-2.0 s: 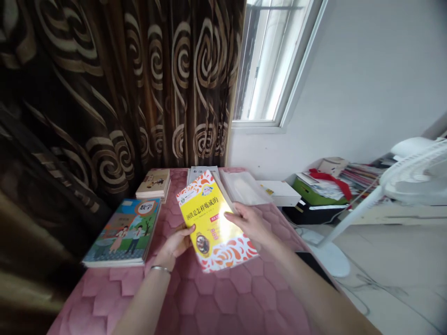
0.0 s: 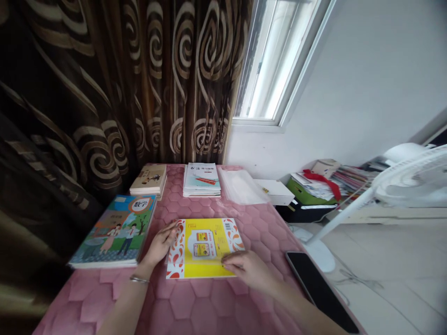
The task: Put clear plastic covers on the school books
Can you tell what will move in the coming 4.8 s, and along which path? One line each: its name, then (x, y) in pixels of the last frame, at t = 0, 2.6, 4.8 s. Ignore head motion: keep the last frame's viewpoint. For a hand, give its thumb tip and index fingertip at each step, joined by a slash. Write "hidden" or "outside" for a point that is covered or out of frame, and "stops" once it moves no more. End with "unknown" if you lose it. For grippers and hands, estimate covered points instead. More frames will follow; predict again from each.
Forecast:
yellow paperback book: (205, 248) (211, 263) (210, 251)
clear plastic book cover: (205, 249) (211, 263) (203, 206)
left hand: (177, 231)/(181, 229) (168, 268)/(179, 255) (181, 207)/(179, 208)
right hand: (227, 264)/(221, 268) (244, 260)/(243, 259) (187, 238)/(183, 225)

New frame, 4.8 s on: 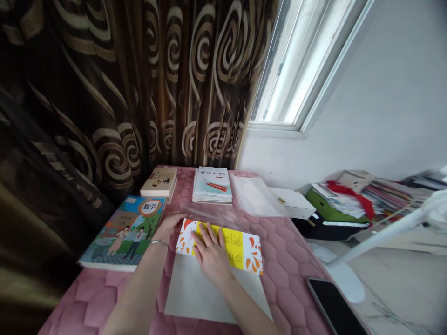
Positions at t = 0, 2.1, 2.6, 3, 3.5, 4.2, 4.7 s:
left hand: (190, 213)/(187, 213) (188, 227)/(185, 222) (188, 227)/(183, 221) (187, 227)/(183, 224) (185, 229)/(182, 226) (189, 231)/(183, 227) (189, 233)/(183, 227)

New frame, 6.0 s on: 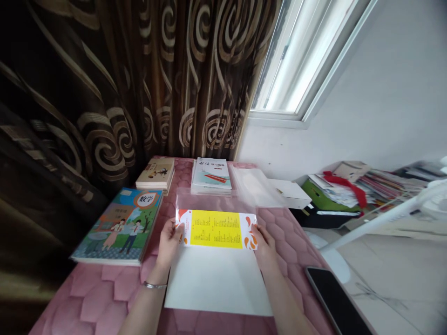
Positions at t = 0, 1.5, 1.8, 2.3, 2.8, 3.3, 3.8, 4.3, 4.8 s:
yellow paperback book: (217, 259) (218, 256) (218, 255) (218, 254) (218, 254) (218, 252) stops

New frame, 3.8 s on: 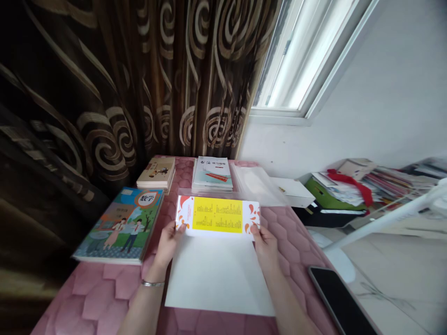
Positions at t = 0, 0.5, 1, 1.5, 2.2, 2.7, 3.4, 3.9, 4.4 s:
left hand: (187, 226)/(188, 224) (186, 223)/(186, 223) (186, 224)/(186, 220) (186, 223)/(185, 222) (187, 224)/(186, 222) (184, 222)/(185, 225) (184, 222)/(184, 229) (184, 223)/(185, 224) (185, 214)/(187, 216)

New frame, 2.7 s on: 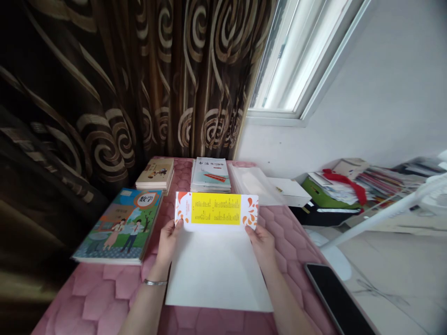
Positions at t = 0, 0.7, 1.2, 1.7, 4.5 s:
yellow paperback book: (217, 247) (216, 247) (217, 247) (218, 243) (207, 243)
clear plastic book cover: (217, 194) (216, 194) (217, 195) (217, 189) (236, 241)
left hand: (183, 221)/(184, 225) (184, 222)/(184, 228) (183, 222)/(184, 223) (184, 214)/(186, 215) unknown

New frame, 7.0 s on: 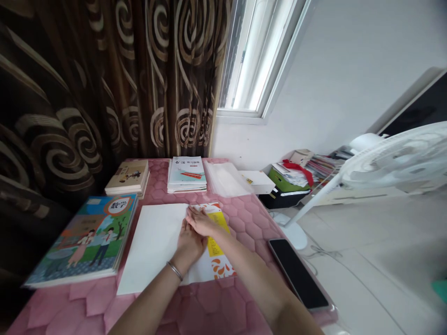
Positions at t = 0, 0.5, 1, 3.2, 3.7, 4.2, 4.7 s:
yellow paperback book: (177, 245) (179, 245) (178, 245) (186, 244) (157, 250) stops
clear plastic book cover: (214, 240) (216, 241) (215, 241) (219, 238) (157, 250) stops
left hand: (207, 236)/(200, 219) (203, 237)/(198, 220) (211, 243)/(210, 228) (223, 295)/(213, 257) (119, 258)/(146, 248) (118, 282)/(120, 285) (115, 287)/(121, 292)
right hand: (189, 215)/(190, 208) (199, 235)/(205, 221) (231, 267)/(227, 249) unknown

